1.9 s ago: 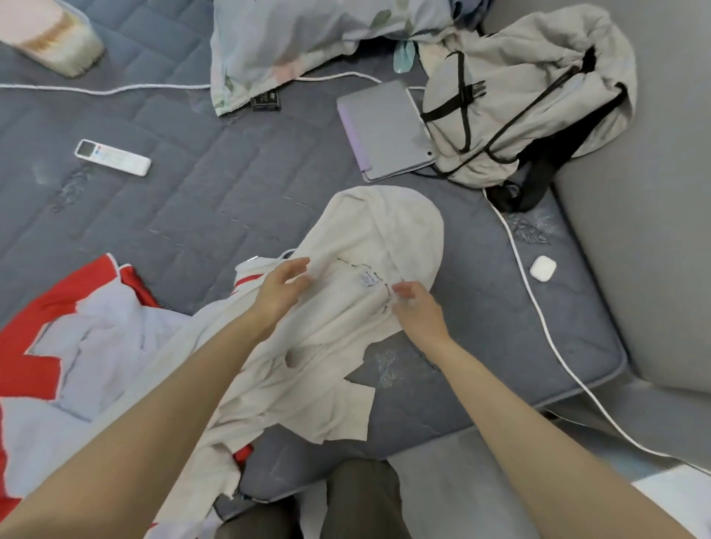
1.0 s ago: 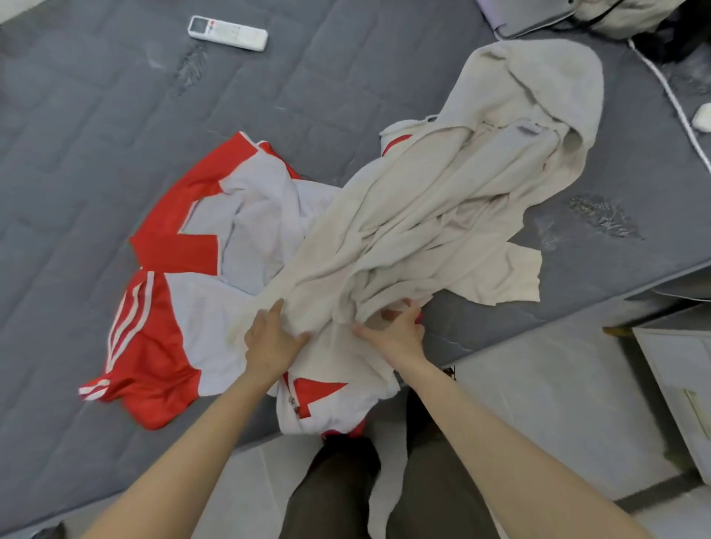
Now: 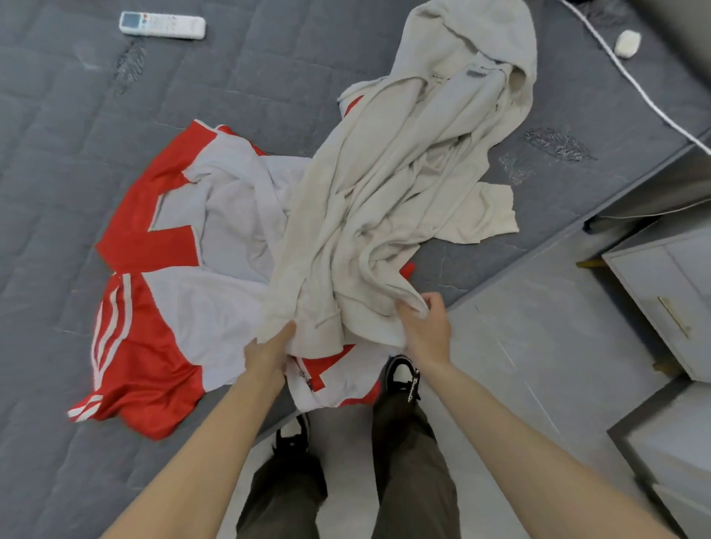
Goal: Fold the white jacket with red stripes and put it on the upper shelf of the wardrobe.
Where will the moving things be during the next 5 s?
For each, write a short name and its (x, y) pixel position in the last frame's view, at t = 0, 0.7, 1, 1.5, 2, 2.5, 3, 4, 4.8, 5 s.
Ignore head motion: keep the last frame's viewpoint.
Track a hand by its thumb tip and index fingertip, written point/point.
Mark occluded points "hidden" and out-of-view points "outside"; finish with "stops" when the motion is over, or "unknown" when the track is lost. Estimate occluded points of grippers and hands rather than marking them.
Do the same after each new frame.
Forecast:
white hooded jacket with red stripes: (389, 189) (401, 189) (403, 182) (397, 184) (392, 181) (393, 184) (392, 184) (395, 188) (409, 200) (406, 194)
left hand: (296, 323)/(278, 334) (236, 293)/(249, 275) (299, 339)/(307, 335) (306, 358)/(310, 367) (293, 346)/(279, 362) (316, 359)/(311, 373) (313, 366)/(311, 376) (305, 372)/(290, 396) (280, 379)/(270, 403) (286, 354)/(250, 380)
right hand: (400, 298)/(410, 306) (428, 340)/(434, 333) (378, 352)/(382, 331) (345, 380)/(341, 379) (308, 370)/(305, 368) (324, 382)/(323, 383) (319, 381)/(316, 385) (316, 381)/(317, 380) (335, 314)/(335, 324) (325, 311)/(320, 331)

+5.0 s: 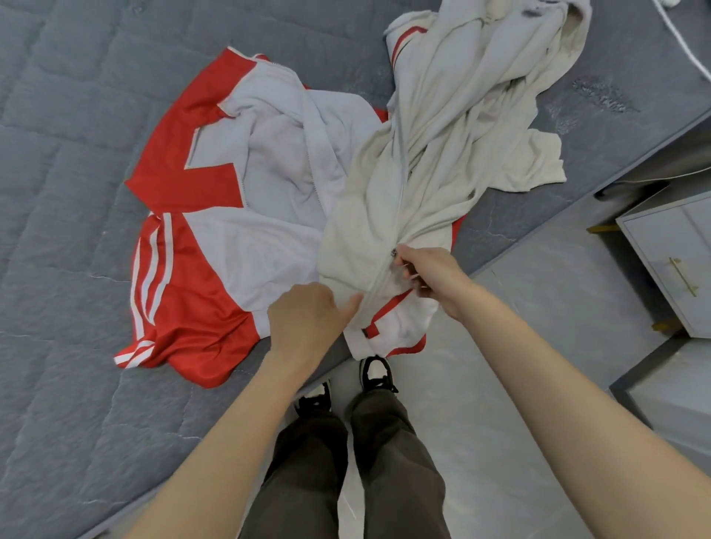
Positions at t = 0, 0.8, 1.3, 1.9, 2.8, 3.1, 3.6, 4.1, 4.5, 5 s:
white hooded jacket with red stripes: (433, 150) (432, 123) (436, 131) (424, 128) (458, 115) (436, 139) (507, 110) (613, 119) (684, 120) (617, 144)
left hand: (356, 292)/(323, 318) (391, 232)/(371, 213) (424, 185)/(404, 190) (491, 93)/(467, 88) (479, 99)/(467, 93) (492, 154)/(491, 128) (514, 178)/(505, 136) (611, 188)/(585, 136) (675, 139)/(659, 145) (596, 150)/(574, 131)
right hand: (397, 248)/(396, 266) (429, 140)/(440, 147) (477, 96)/(492, 88) (500, 56)/(509, 56) (536, 84)/(520, 113) (512, 154)/(516, 162) (692, 80)/(696, 94) outside outside outside

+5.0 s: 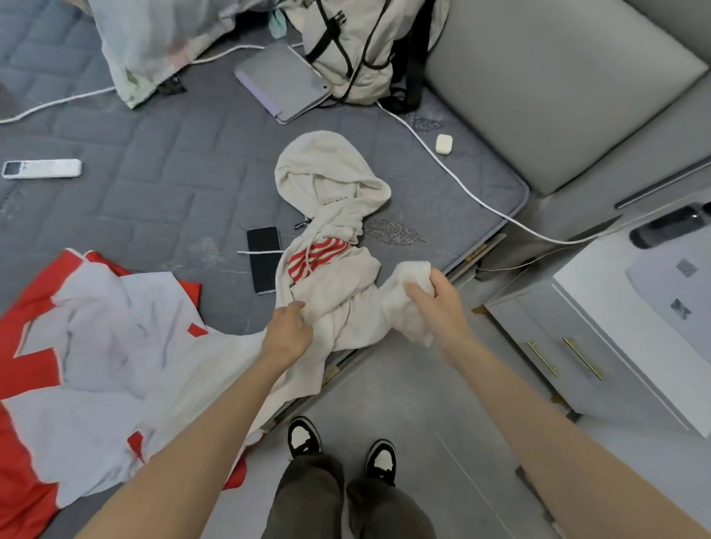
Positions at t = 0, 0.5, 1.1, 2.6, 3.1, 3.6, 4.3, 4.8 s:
white hooded jacket with red stripes: (291, 333) (285, 320) (326, 293) (309, 264) (220, 370) outside outside outside
left hand: (306, 323)/(302, 303) (278, 281)/(272, 270) (320, 242)/(331, 253) (243, 196)/(240, 206) (55, 283)/(64, 286) outside outside outside
right hand: (407, 288)/(407, 283) (320, 253)/(326, 250) (421, 217)/(424, 225) (378, 175)/(380, 175) (334, 225)/(352, 226) (295, 521)/(306, 459) outside outside/(323, 525)

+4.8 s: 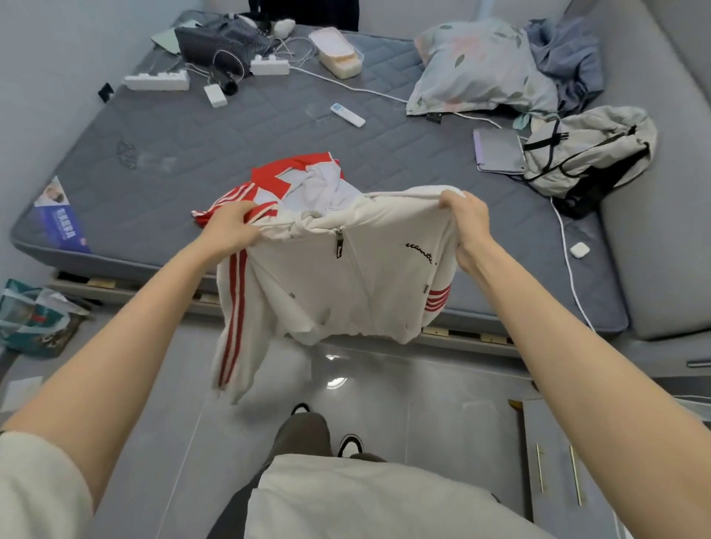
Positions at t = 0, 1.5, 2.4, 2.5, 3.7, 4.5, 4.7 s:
white hooded jacket with red stripes: (344, 283) (387, 199) (374, 238) (374, 238) (424, 209) (461, 201) (446, 216)
left hand: (247, 234)/(255, 232) (368, 169)/(366, 156) (405, 225)/(407, 216) (407, 227)/(409, 219) (489, 240)/(490, 224) (502, 236)/(501, 225) (510, 242)/(507, 231)
right hand: (435, 199)/(439, 200) (434, 175)/(439, 173) (431, 268)/(445, 276) (435, 267)/(437, 272) (554, 241)/(563, 237) (613, 238)/(612, 238) (605, 273)/(604, 275)

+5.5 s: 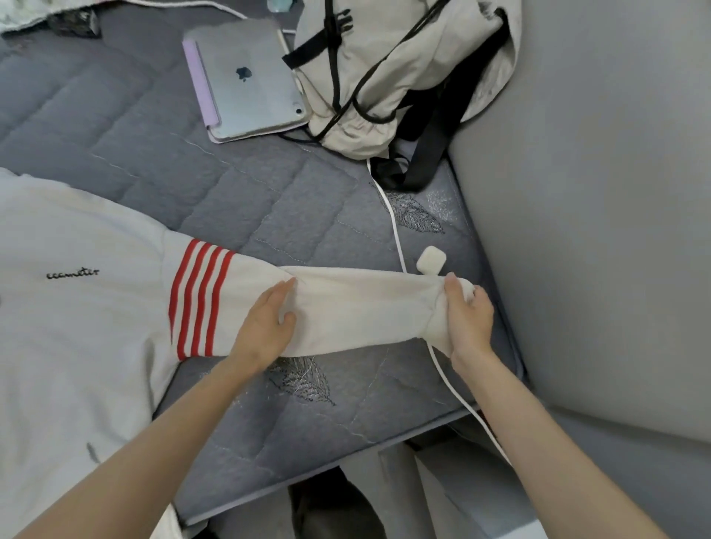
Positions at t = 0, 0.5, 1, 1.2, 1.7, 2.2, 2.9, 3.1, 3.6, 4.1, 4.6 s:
white hooded jacket with red stripes: (61, 345) outside outside outside (13, 409) outside outside outside outside outside outside
left hand: (289, 309)/(291, 276) (82, 329)/(89, 294) outside outside outside outside outside outside outside outside outside
right hand: (451, 275)/(449, 289) (80, 218)/(84, 230) outside outside outside outside outside outside outside outside outside

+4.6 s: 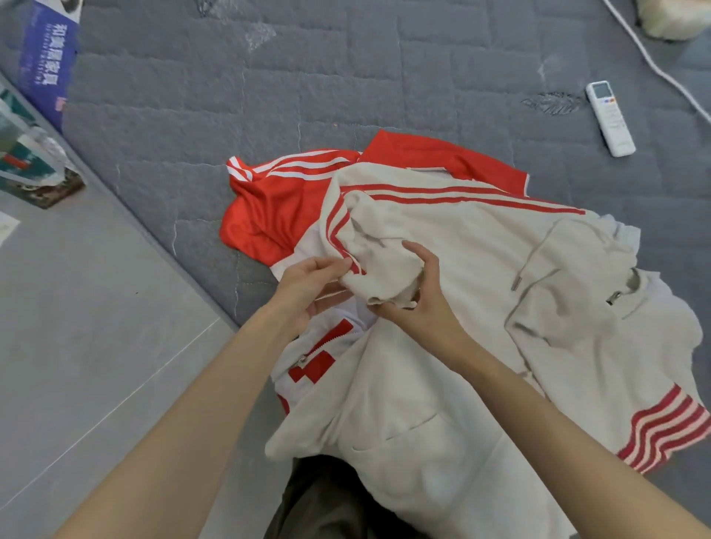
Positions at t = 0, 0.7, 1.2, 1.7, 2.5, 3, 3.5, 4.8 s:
white hooded jacket with red stripes: (478, 356) (500, 369) (503, 340) (521, 321) (501, 353) (489, 373) (534, 385) (554, 395)
left hand: (351, 261)/(349, 262) (414, 249)/(417, 256) (429, 226)/(449, 248) (442, 211)/(446, 214) (404, 253)/(376, 256) (429, 295)/(428, 295) (539, 345)/(533, 340) (587, 403)/(587, 408)
right hand: (368, 302)/(395, 251) (537, 332)/(570, 325) (430, 195)/(439, 208) (490, 170)/(478, 174) (478, 302)/(499, 287) (518, 326)/(511, 322) (686, 370)/(661, 361) (697, 478)/outside

